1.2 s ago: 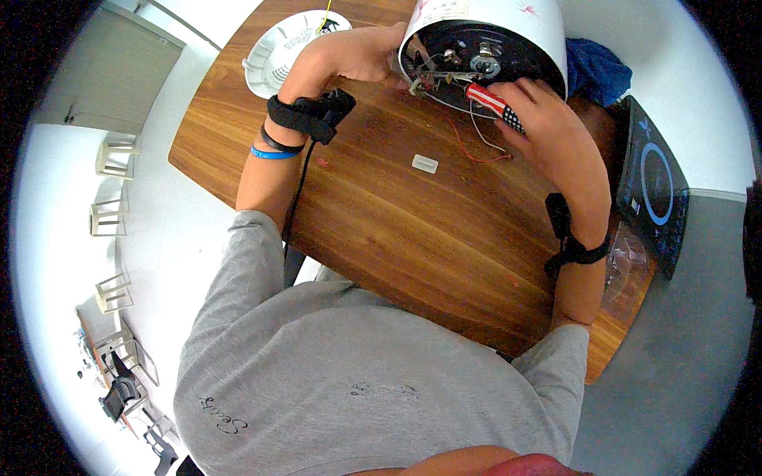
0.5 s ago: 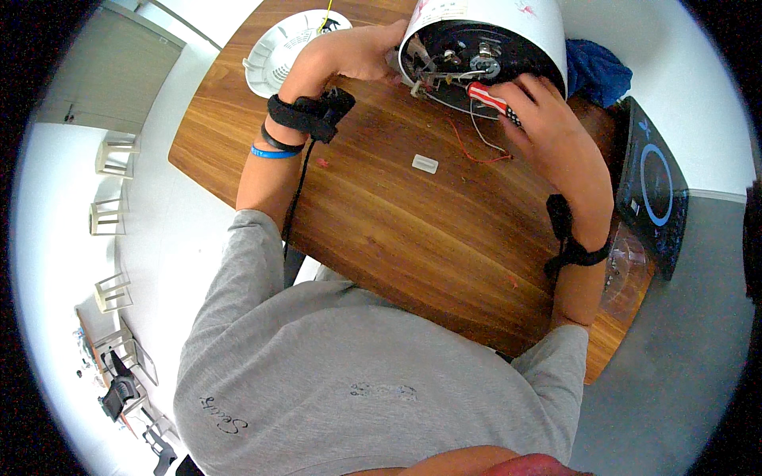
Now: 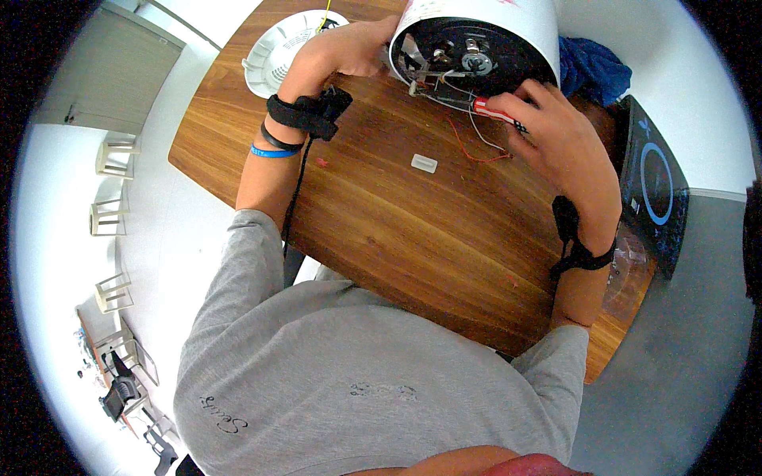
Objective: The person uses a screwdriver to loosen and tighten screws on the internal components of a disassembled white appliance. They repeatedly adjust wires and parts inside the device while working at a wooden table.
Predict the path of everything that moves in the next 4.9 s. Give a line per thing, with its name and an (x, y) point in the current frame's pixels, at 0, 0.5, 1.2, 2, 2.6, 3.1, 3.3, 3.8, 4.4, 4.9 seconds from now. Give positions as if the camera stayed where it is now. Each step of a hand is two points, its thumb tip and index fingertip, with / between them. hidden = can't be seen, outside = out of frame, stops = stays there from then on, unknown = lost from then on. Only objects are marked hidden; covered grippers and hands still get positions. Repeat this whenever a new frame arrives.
white floral rice cooker body: (476, 50) (496, 48) (494, 50) (503, 49) (501, 48) (505, 42) (511, 39) (520, 41) (518, 42) (513, 44)
stars-and-stripes screwdriver: (491, 109) (522, 109) (531, 135) (527, 139) (538, 166) stops
white plastic control panel: (386, 58) (395, 54) (393, 83) hidden hidden (395, 89) stops
left hand: (383, 65)/(413, 30) (376, 58)/(404, 25) (400, 78)/(413, 59) (440, 95)/(453, 90) (429, 97)/(462, 91) (449, 104)/(474, 91) (455, 94)/(470, 81) (458, 81)/(466, 70) (455, 77)/(458, 69) (457, 85)/(469, 83)
right hand: (516, 129)/(500, 102) (543, 125)/(535, 98) (550, 149)/(537, 117) (513, 134)/(515, 113) (498, 130)/(503, 105) (501, 123)/(505, 102) (499, 119)/(502, 97) (504, 114)/(507, 93) (505, 116)/(509, 95) (507, 120)/(514, 99)

